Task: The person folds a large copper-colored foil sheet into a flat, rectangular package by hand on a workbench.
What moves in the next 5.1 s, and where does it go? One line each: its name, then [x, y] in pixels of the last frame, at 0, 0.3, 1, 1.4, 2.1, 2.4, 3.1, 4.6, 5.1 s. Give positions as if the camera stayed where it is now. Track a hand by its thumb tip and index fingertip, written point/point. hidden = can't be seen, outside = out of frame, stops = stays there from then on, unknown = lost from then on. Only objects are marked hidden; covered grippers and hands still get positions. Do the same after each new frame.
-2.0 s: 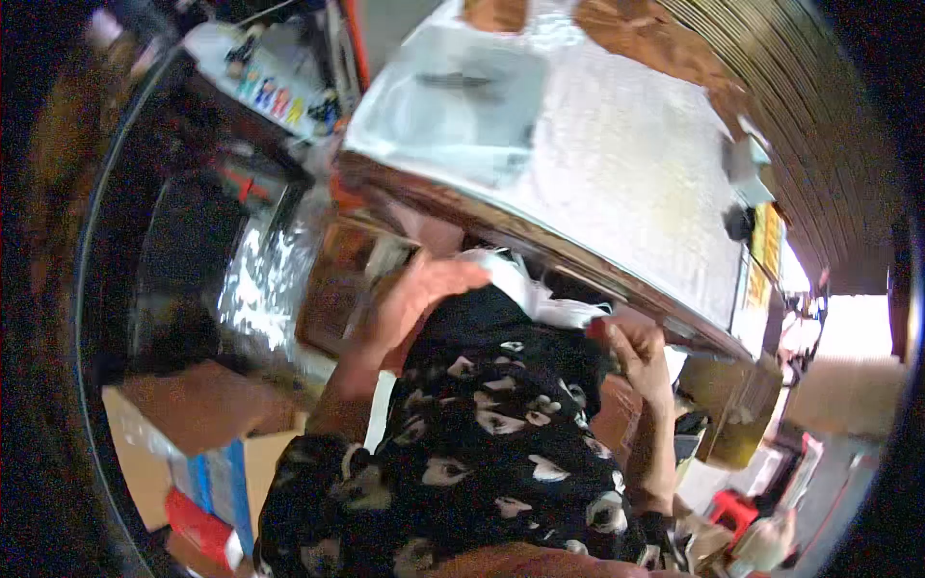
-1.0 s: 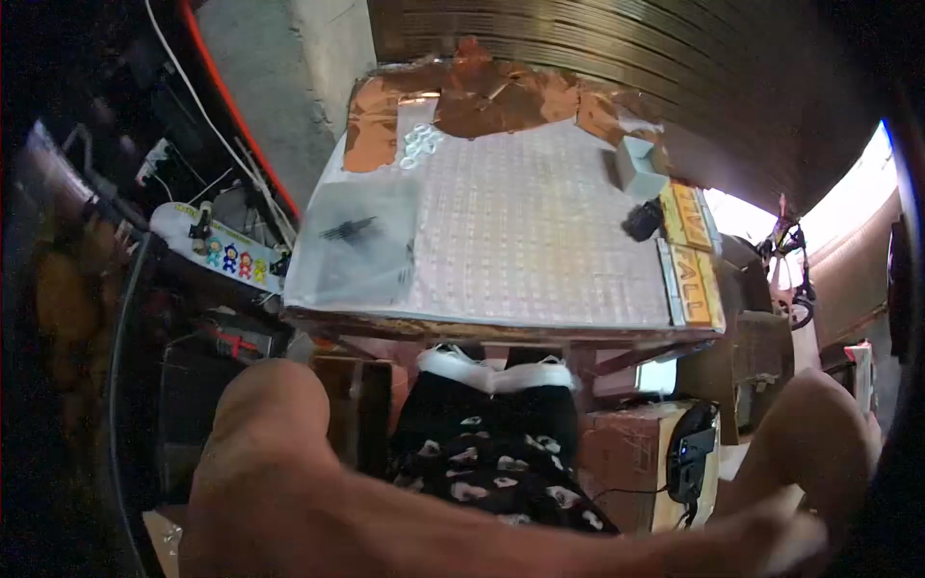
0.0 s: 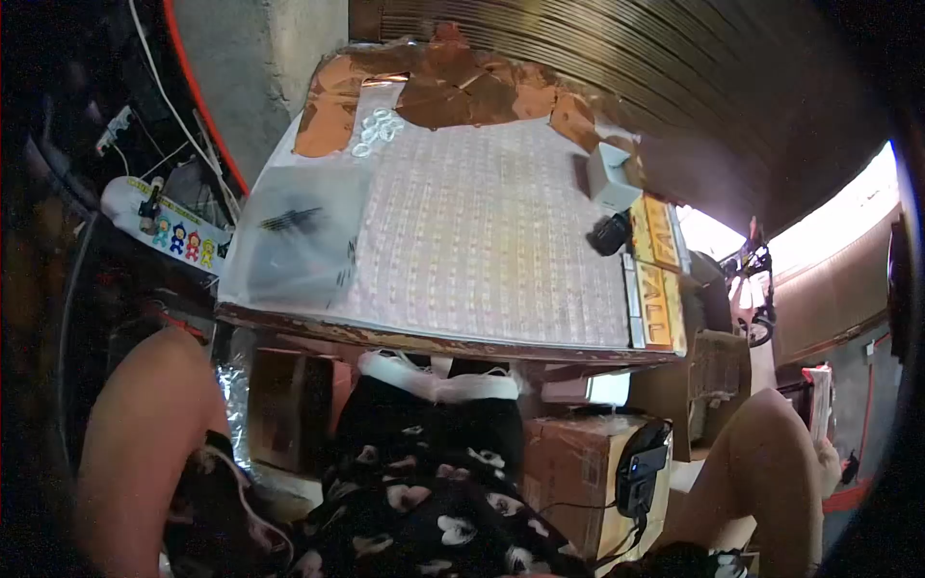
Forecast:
copper foil letter A balloon: [465, 97] [465, 97] [467, 96] [463, 88] [484, 79] [503, 141] [486, 230] [450, 148] [450, 148]

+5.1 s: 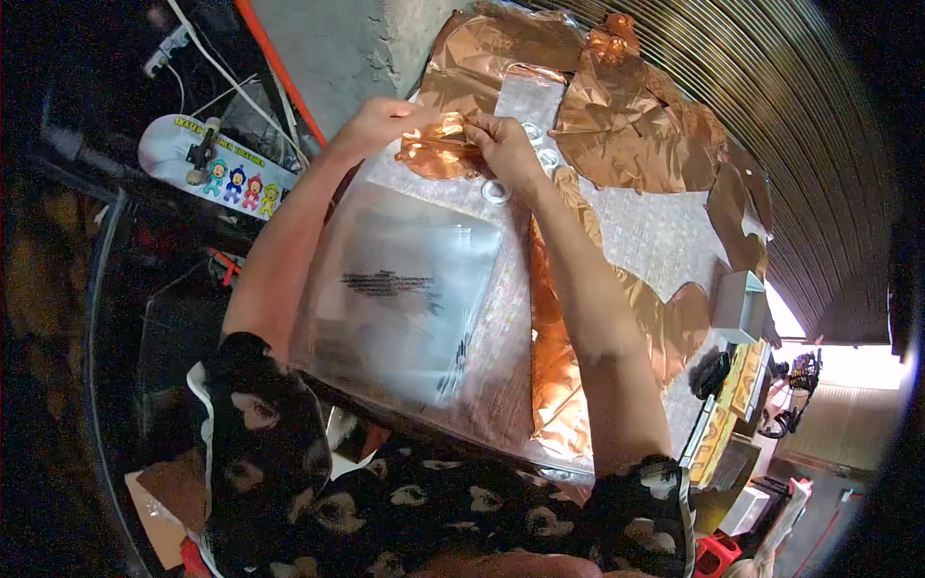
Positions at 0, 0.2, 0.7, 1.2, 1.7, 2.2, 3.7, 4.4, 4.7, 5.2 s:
copper foil letter L balloon: [462, 84] [462, 83] [463, 81] [465, 79] [467, 72] [468, 72] hidden [703, 341] [650, 343] [630, 354]
left hand: [433, 116]/[433, 121] [432, 128]/[428, 121] [435, 139]/[428, 126] [433, 125]/[428, 113] [427, 121]/[436, 100] [434, 128]/[432, 117] [500, 100]/[494, 77] [590, 277]/[603, 244] [590, 268]/[595, 230] [561, 302]/[564, 249]
right hand: [464, 128]/[458, 131] [454, 136]/[457, 142] [455, 127]/[451, 137] [454, 125]/[458, 127] [470, 110]/[464, 118] [464, 107]/[463, 121] unknown

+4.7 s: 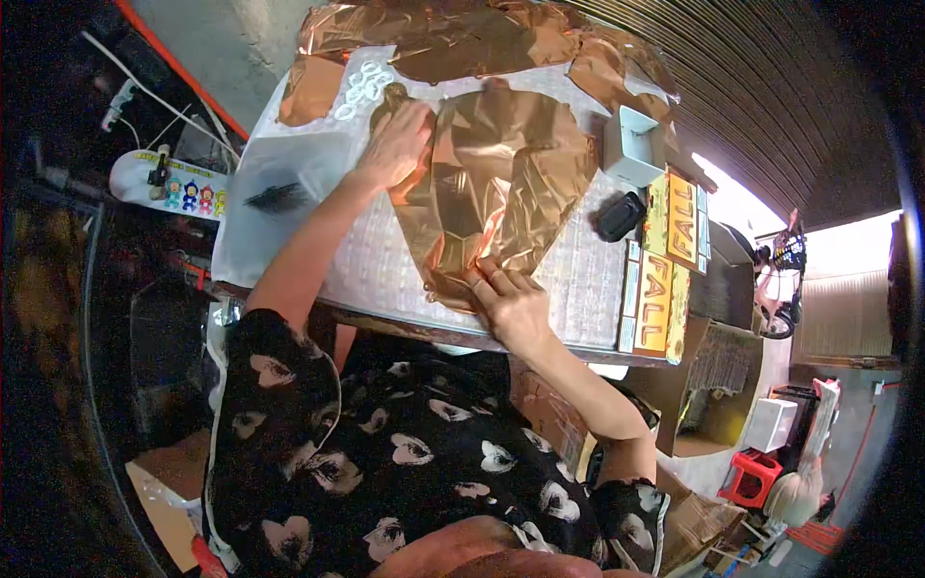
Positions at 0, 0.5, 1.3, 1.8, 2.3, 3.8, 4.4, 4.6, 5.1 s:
copper foil letter L balloon: [503, 181] [485, 196] stops
copper foil letter balloon with tab: [607, 79] [607, 79] [607, 79] [607, 79] [607, 79] [607, 79] [631, 97] [631, 98] [640, 53]
left hand: [431, 140]/[430, 112] [410, 174]/[403, 133] [411, 196]/[405, 160] [411, 197]/[404, 159] [423, 219]/[428, 190] [650, 161]/[654, 159] [689, 163]/[686, 157] [687, 161]/[681, 143] [666, 16]/[661, 13]
right hand: [482, 296]/[471, 272] [475, 311]/[465, 284] [471, 214]/[486, 180] [463, 214]/[481, 180] [460, 215]/[479, 181] [602, 288]/[608, 263] [684, 297]/[688, 278] [708, 252]/[714, 230] [656, 146]/[654, 142]

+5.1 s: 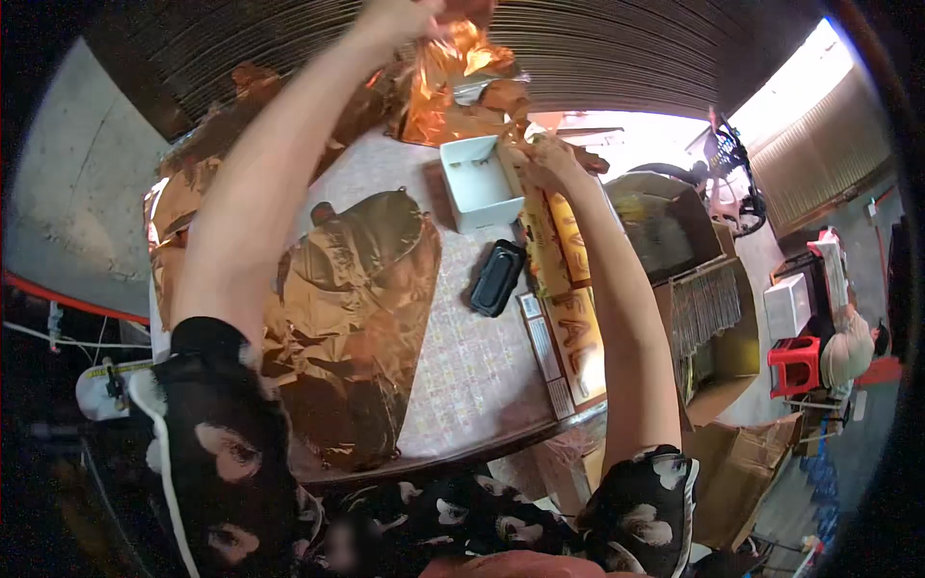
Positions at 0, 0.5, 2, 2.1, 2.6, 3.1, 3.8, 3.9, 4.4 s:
copper foil letter balloon with tab: [448, 58] [259, 54] [334, 354] [332, 356] [317, 376] [358, 322] [351, 317] [374, 301] [370, 299]
left hand: [436, 4]/[431, 4] outside [294, 389]/[291, 379] [295, 390]/[293, 380] [263, 373]/[263, 366] [289, 236]/[275, 233] [302, 243]/[283, 236] stops
right hand: [513, 156]/[512, 149] [483, 104]/[486, 75] [387, 438]/[357, 424] [388, 438]/[358, 425] [393, 428]/[359, 401] [331, 382]/[320, 344] [327, 385]/[315, 343] unknown

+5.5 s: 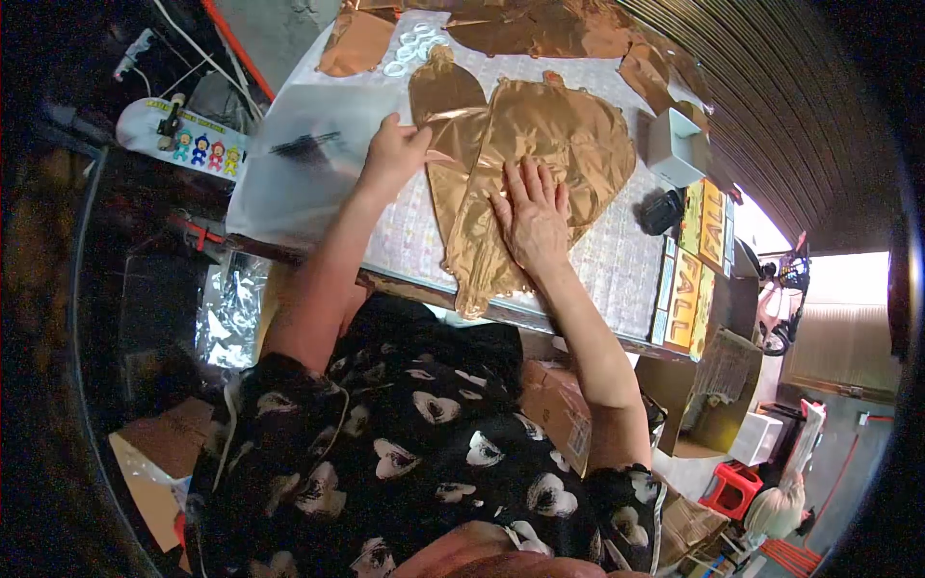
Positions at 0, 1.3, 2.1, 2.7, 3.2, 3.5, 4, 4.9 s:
copper foil letter A balloon: [451, 144] [489, 183] [483, 180] [486, 180] [482, 188] [467, 218] [463, 218] [427, 169]
left hand: [432, 125]/[416, 121] [460, 80]/[456, 68] [502, 111]/[502, 101] [504, 129]/[508, 92] [520, 148]/[519, 125] [528, 174]/[522, 136] [543, 173]/[519, 145] [459, 123]/[456, 113]

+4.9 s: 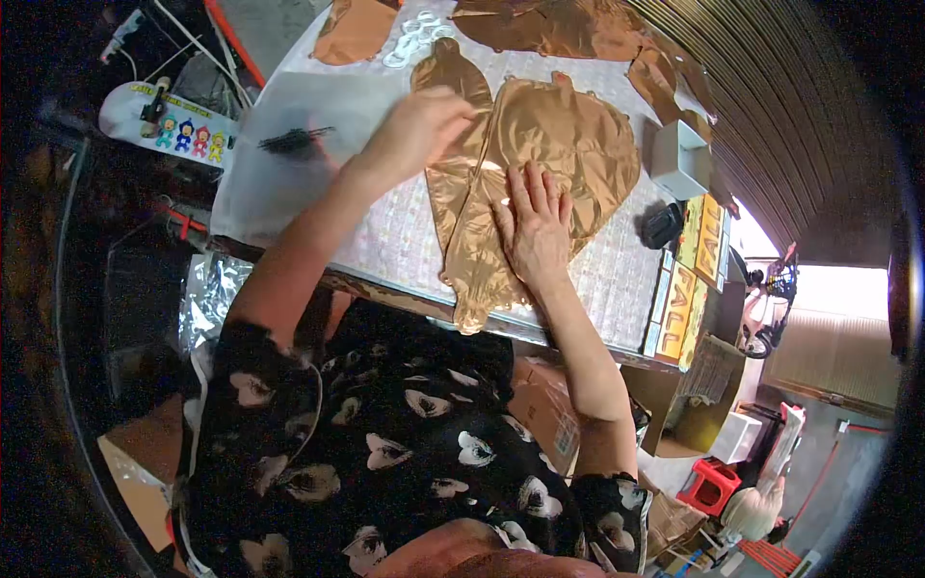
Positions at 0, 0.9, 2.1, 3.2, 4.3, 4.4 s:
copper foil letter balloon with tab: [546, 173] [539, 181] [525, 191] [523, 186] [534, 188] [535, 187]
left hand: [465, 126]/[463, 114] [491, 143]/[493, 119] [452, 287]/[442, 249] [452, 288]/[444, 257] [449, 275]/[452, 253] [448, 268]/[451, 250]

